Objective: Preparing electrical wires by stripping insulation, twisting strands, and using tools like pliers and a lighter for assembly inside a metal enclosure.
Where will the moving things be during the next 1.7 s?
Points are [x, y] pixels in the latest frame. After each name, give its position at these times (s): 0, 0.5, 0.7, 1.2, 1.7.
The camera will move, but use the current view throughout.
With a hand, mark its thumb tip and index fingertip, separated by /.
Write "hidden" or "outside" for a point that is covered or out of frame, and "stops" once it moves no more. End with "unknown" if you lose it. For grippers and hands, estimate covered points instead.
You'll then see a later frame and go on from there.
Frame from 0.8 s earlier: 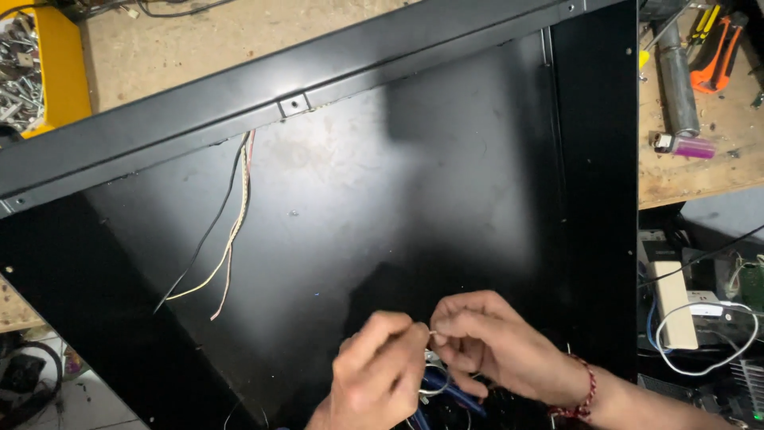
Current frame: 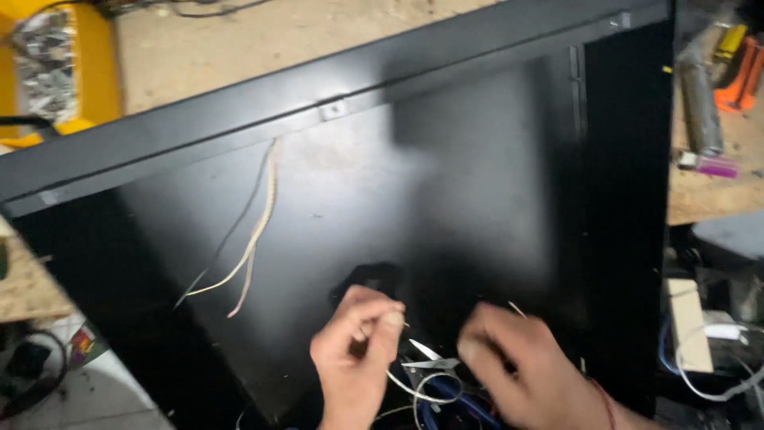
white wire with stripped end: [418, 393] [390, 353] [412, 341] [338, 327] [399, 365]
blue-handled pliers: [442, 389] [442, 389] [442, 389] [528, 384] [517, 352]
orange-handled scissors: [444, 363] [456, 356] [459, 358] [472, 370] [472, 370]
left hand: [393, 312]/[401, 312] [355, 309]/[362, 265] [365, 307]/[343, 254] [280, 278]/[223, 267] [410, 264]/[382, 226]
right hand: [458, 343]/[469, 362] [457, 378]/[452, 376] [450, 392]/[447, 372] [526, 382]/[516, 365] [533, 354]/[530, 332]

